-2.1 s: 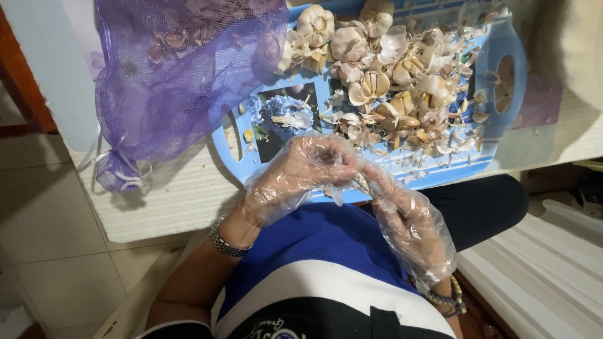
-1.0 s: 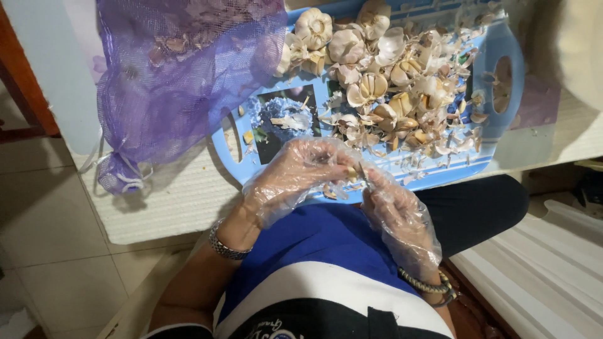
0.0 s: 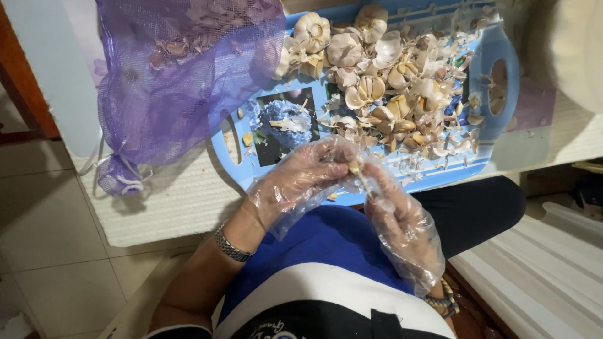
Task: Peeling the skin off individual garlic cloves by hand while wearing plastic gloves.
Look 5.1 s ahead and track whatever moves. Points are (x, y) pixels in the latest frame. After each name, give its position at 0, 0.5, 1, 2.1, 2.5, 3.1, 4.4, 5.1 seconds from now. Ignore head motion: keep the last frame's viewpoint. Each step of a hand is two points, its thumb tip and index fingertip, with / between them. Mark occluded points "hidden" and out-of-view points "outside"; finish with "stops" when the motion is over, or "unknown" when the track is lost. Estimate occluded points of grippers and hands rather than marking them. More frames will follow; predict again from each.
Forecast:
small paring knife: (365, 183) (358, 182) (367, 172) (364, 172) (355, 178) (359, 171) (357, 175) (363, 176)
left hand: (348, 172)/(355, 159) (350, 167)/(351, 161) (349, 164)/(351, 154) (344, 165)/(348, 142) (345, 160)/(353, 148) (345, 155)/(349, 148) (342, 165)/(350, 155) (341, 177)/(343, 149)
right hand: (382, 210)/(373, 167) (365, 200)/(361, 167) (377, 190)/(370, 164) (378, 197)/(369, 162) (373, 189)/(356, 159) (369, 193)/(357, 170) (363, 192)/(355, 168) (374, 197)/(363, 156)

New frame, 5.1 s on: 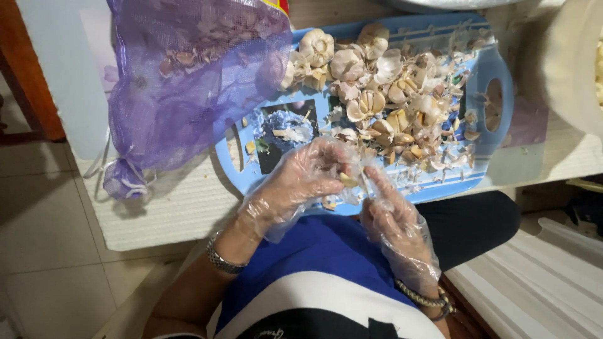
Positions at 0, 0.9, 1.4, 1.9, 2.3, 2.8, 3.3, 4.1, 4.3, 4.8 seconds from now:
small paring knife: (365, 186) (355, 196) (355, 194) (355, 190) (358, 189) (372, 180) (355, 190) (365, 178) (429, 151) (428, 159)
small garlic clove: (347, 179) (350, 179) (350, 180) (351, 180) (354, 177) (350, 182) (345, 176) (360, 181) hidden hidden
left hand: (344, 186)/(346, 160) (347, 181)/(349, 158) (352, 179)/(350, 158) (352, 186)/(346, 161) (354, 188)/(344, 164) (348, 187)/(340, 162) (341, 184)/(341, 154) (369, 183)/(361, 156) (331, 170)/(329, 149) (313, 166)/(315, 159)
right hand: (375, 207)/(365, 167) (363, 209)/(362, 178) (363, 205)/(362, 168) (359, 206)/(358, 175) (358, 206)/(350, 181) (372, 198)/(369, 167) (370, 210)/(359, 182) (348, 182)/(347, 172) (383, 184)/(379, 179) (582, 198)/(561, 206)

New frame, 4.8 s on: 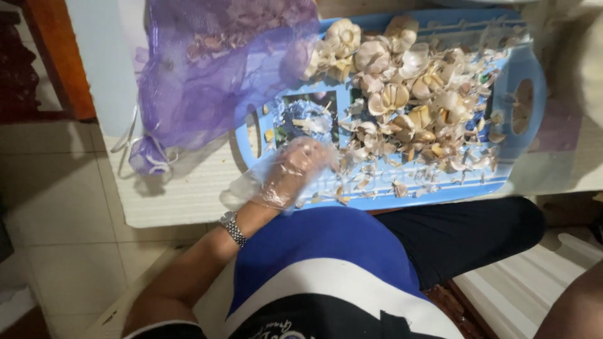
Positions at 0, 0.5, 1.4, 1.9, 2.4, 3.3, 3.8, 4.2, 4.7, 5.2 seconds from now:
small paring knife: (451, 159) (450, 167) (422, 149) (409, 143) (382, 127) (392, 123) (379, 151) (369, 153) (375, 152) (387, 149)
plump garlic clove: hidden hidden hidden (361, 132) (366, 146) (360, 145) (363, 136) (362, 140) (367, 151) (367, 160)
left hand: (330, 160)/(333, 153) (322, 143)/(323, 140) (332, 143)/(328, 137) (359, 139)/(360, 118) (384, 145)/(381, 137) (360, 144)/(364, 129) (367, 132)/(368, 122) (369, 145)/(367, 135) (375, 155)/(370, 146) (367, 163)/(368, 145)
right hand: outside/(589, 219) (470, 159)/(436, 154) (418, 167)/(402, 157) (410, 169)/(398, 154) (381, 154)/(385, 139) (378, 146)/(383, 146) (398, 160)/(383, 126) (374, 174)/(371, 147) (376, 170)/(370, 151) (390, 158)/(374, 154)

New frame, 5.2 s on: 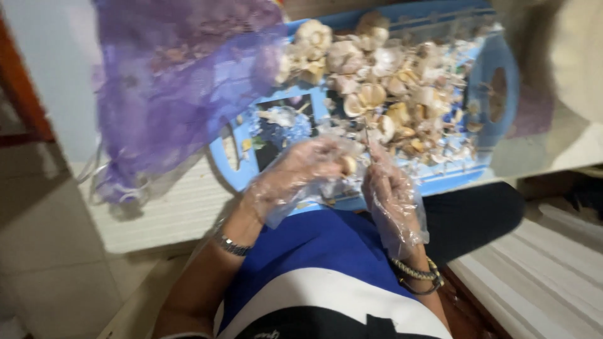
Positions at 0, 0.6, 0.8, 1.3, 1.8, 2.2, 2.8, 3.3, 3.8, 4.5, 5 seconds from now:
small paring knife: (368, 151) (361, 167) (359, 164) (372, 161) (355, 179) (362, 167) (370, 167) (384, 160) (351, 164) (350, 162) (344, 163)
plump garlic clove: (349, 165) (349, 167) (348, 164) (347, 166) (348, 160) (356, 166) (349, 168) (342, 154) (344, 158) (344, 152) (340, 153)
left hand: (349, 169)/(348, 149) (348, 161)/(350, 149) (350, 159)/(354, 148) (341, 161)/(348, 148) (350, 168)/(344, 159) (355, 164)/(349, 156) (364, 173)/(366, 151) (343, 156)/(355, 138) (352, 169)/(352, 146) (353, 163)/(348, 138) (344, 163)/(345, 141)
right hand: (372, 160)/(356, 157) (362, 180)/(355, 164) (367, 180)/(358, 166) (379, 182)/(369, 155) (366, 187)/(362, 155) (368, 185)/(366, 158) (377, 185)/(376, 156) (387, 167)/(389, 141) (364, 166)/(361, 137) (376, 178)/(359, 160) (364, 173)/(353, 152)

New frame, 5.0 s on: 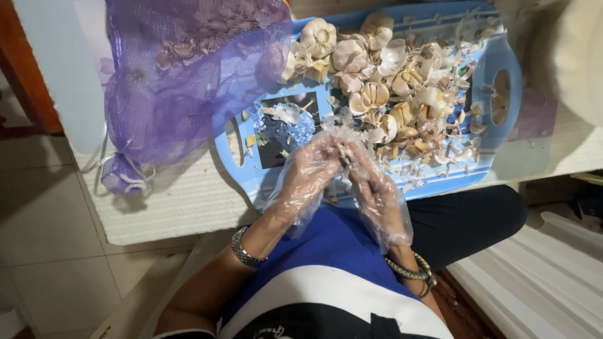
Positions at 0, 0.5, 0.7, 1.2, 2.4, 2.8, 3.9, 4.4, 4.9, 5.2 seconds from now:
small paring knife: (346, 162) (364, 162) (351, 166) (351, 167) (380, 164) (365, 177) (391, 157) (362, 174) (360, 184) (361, 173)
plump garlic clove: (342, 152) (339, 153) (343, 155) (344, 159) (353, 175) (356, 161) (351, 173) (351, 172) (352, 166) (352, 176)
left hand: (346, 162)/(348, 139) (347, 155)/(345, 135) (345, 162)/(350, 138) (345, 158)/(345, 150) (352, 181)/(354, 154) (353, 172)/(355, 149) (348, 172)/(357, 159) (351, 167)/(353, 160) stops
right hand: (366, 172)/(355, 151) (369, 181)/(363, 157) (368, 184)/(363, 159) (360, 184)/(356, 158) (374, 178)/(375, 150) (380, 187)/(363, 165) (391, 174)/(390, 148) (367, 189)/(366, 150) (372, 210)/(376, 166) (382, 195)/(359, 167)

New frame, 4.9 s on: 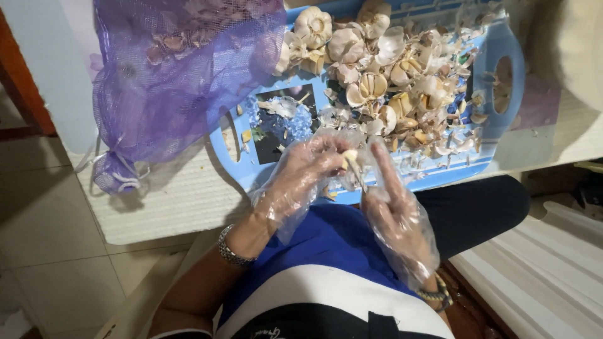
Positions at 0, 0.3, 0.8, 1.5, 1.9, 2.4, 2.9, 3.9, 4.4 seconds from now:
small paring knife: (358, 176) (359, 164) (362, 166) (380, 153) (371, 161) (356, 176) (355, 171) (360, 176) (375, 160)
plump garlic clove: (349, 157) (349, 167) (349, 170) (346, 164) (345, 155) (345, 152) (347, 158) (347, 174) (344, 167)
left hand: (348, 159)/(352, 150) (350, 159)/(351, 154) (354, 162)/(357, 155) (348, 164)/(354, 151) (338, 156)/(351, 144) (345, 150)/(352, 132) (345, 151)/(350, 138) (355, 166)/(364, 153) (342, 162)/(358, 152)
right hand: (370, 203)/(374, 157) (381, 187)/(357, 158) (368, 183)/(359, 159) (383, 178)/(376, 146) (387, 189)/(371, 161) (363, 197)/(361, 160) (364, 190)/(360, 158) (372, 191)/(371, 153) (373, 183)/(372, 150)

